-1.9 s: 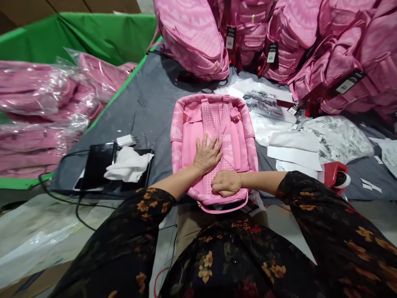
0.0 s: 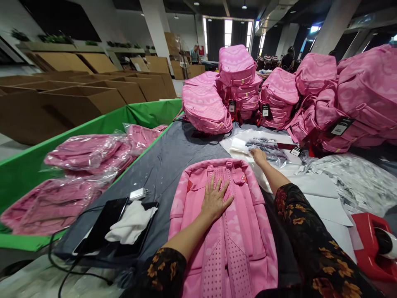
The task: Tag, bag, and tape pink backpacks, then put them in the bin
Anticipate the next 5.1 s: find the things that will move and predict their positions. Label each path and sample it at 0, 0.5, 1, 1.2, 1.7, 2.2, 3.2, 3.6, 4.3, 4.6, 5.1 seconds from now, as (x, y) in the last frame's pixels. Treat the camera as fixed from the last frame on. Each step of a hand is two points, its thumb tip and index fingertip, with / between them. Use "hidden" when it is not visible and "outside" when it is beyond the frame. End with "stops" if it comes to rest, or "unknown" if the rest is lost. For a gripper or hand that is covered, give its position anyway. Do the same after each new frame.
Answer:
pink backpack: (223, 232) (223, 232) (223, 232) (223, 232) (223, 232) (223, 232) (223, 232) (223, 232) (218, 249) (218, 241) (216, 188)
clear plastic bag: (245, 149) (248, 150) (235, 179) (234, 181) (229, 186) (224, 168) (214, 163) (222, 204) (217, 251) (217, 242) (211, 201)
left hand: (231, 196)/(228, 181) (230, 192)/(231, 183) (230, 195)/(226, 204) (215, 211)/(215, 206) (195, 196)/(202, 190) (178, 175)/(171, 179) (181, 185)/(177, 193) (155, 242)/(159, 227) unknown
right hand: (251, 152)/(250, 154) (252, 152)/(254, 157) (245, 179)/(246, 187) (256, 164)/(249, 170) (262, 197)/(258, 194) (270, 164)/(276, 170) (250, 178)/(248, 176) (284, 240)/(275, 224) outside (271, 294)/outside (269, 234)/(268, 238)

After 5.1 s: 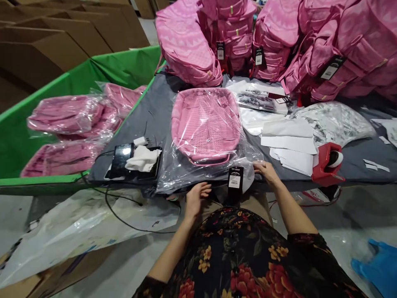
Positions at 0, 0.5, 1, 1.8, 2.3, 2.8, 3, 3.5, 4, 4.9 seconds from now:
clear plastic bag: (205, 141) (205, 141) (205, 141) (205, 141) (217, 132) (210, 138) (209, 148) (209, 150) (206, 143) (208, 142)
black hang tag in clear sleeve: (235, 182) (237, 184) (240, 183) (243, 185) (240, 146) hidden hidden hidden hidden hidden
left hand: (200, 182)/(206, 183) (236, 173)/(228, 176) (239, 180)/(237, 179) (245, 185)/(242, 187) (239, 143)/(242, 136) unknown
right hand: (252, 160)/(252, 165) (248, 190)/(247, 190) (254, 184)/(254, 179) (255, 177)/(252, 170) (271, 125)/(264, 127) (267, 159)/(264, 157) (271, 166)/(271, 168) (271, 168)/(274, 171) (276, 164)/(277, 166) (257, 161)/(264, 165)

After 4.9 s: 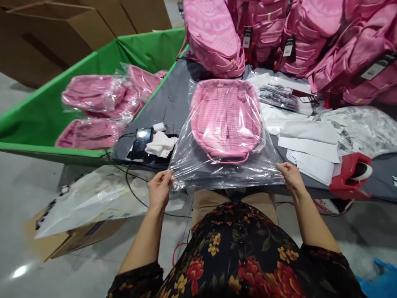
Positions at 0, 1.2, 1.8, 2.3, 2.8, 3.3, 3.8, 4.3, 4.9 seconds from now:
clear plastic bag: (226, 137) (226, 131) (226, 130) (227, 130) (222, 130) (220, 128) (220, 129) (225, 127) (226, 128)
strip of clear tape: hidden hidden hidden hidden (357, 196) (359, 190) (315, 180) (235, 149) hidden
left hand: (172, 170)/(171, 172) (177, 152)/(179, 155) (229, 157)/(222, 155) (229, 152)/(220, 154) (228, 152)/(219, 154) (232, 157)/(218, 157) (230, 154)/(219, 156) (227, 151)/(222, 153) (225, 151)/(222, 153)
right hand: (274, 163)/(280, 168) (280, 146)/(275, 152) (285, 147)/(277, 152) (277, 146)/(275, 154) (364, 191)/(361, 201) (362, 184)/(361, 192) (318, 170)/(319, 182) (237, 153)/(245, 150) (241, 168)/(235, 155)

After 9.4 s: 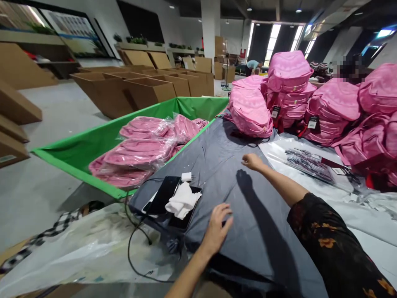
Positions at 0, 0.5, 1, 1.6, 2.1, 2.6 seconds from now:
pink shark-pattern backpack: (250, 110) (250, 133) (251, 175) (250, 201) (243, 203) (243, 203)
left hand: (228, 217)/(231, 213) (231, 227)/(233, 214) (238, 232)/(239, 220) (244, 256)/(251, 235) unknown

